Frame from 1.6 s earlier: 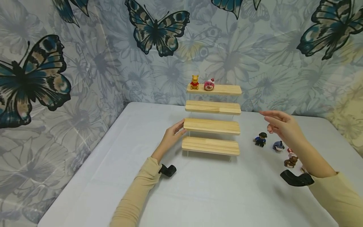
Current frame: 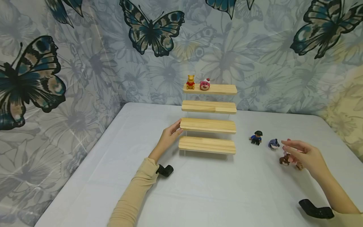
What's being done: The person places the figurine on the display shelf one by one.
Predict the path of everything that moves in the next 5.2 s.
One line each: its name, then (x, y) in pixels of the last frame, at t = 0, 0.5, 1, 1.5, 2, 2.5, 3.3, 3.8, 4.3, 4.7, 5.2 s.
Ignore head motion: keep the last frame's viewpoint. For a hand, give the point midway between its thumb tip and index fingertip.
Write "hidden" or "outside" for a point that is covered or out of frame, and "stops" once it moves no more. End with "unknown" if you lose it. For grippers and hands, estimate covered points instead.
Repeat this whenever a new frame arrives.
dark brown bear figurine: (285, 160) (285, 160) (285, 160) (285, 160) (285, 160) (284, 159) (277, 145) (270, 135) (263, 130) (259, 123) (250, 116)
right hand: (288, 146) (290, 150) (292, 153) (292, 155) (292, 155) (292, 153) (285, 138) (277, 129) (269, 123) (265, 116) (256, 110)

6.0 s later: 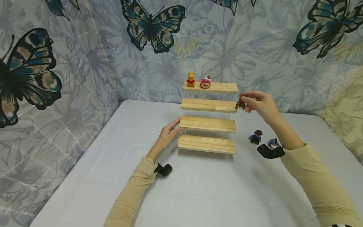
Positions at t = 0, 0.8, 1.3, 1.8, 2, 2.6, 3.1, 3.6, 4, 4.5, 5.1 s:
dark brown bear figurine: (241, 104) (223, 86) (220, 84) stops
right hand: (246, 96) (227, 78) (223, 75) (225, 75) (225, 75) (227, 75) (235, 76) (247, 76) (262, 86) (269, 95) (289, 106)

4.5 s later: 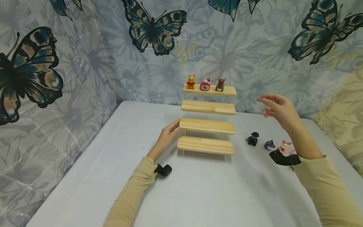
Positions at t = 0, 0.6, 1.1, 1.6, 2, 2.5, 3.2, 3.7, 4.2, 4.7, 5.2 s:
right hand: (267, 98) (285, 108) (296, 119) (306, 126) (310, 132) (314, 141) (314, 153) (310, 154) (310, 157) (310, 159) (308, 161)

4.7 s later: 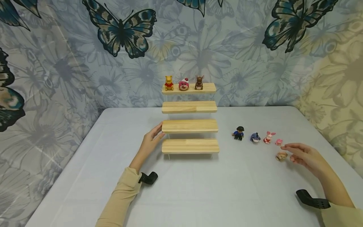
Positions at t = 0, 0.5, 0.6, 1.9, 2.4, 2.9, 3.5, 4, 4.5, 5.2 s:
small tan figurine: (282, 156) (282, 156) (282, 156) (280, 155) (280, 155) (280, 155) (281, 154) (283, 151) (282, 150) (278, 144)
right hand: (292, 148) (290, 150) (289, 150) (288, 153) (287, 152) (287, 152) (288, 151) (290, 148) (289, 147) (285, 141)

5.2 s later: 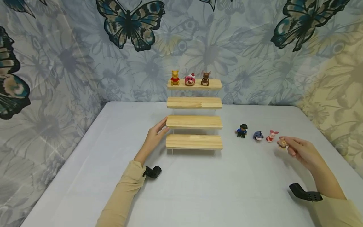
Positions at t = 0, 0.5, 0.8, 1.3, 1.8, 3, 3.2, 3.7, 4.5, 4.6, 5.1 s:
small tan figurine: (282, 143) (278, 137) (275, 134) (272, 126) (266, 118) (240, 101) (235, 95) (229, 90) (221, 82) (221, 81) (218, 82)
right hand: (289, 140) (285, 134) (282, 130) (280, 121) (273, 113) (244, 94) (240, 89) (233, 84) (226, 75) (226, 73) (223, 74)

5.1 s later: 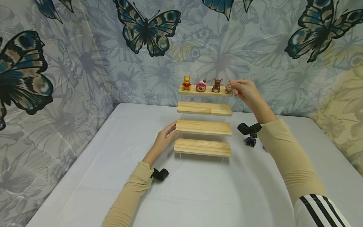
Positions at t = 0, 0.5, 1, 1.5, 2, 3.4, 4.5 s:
right hand: (235, 81) (233, 80) (234, 79) (234, 81) (234, 81) (252, 87) (259, 102)

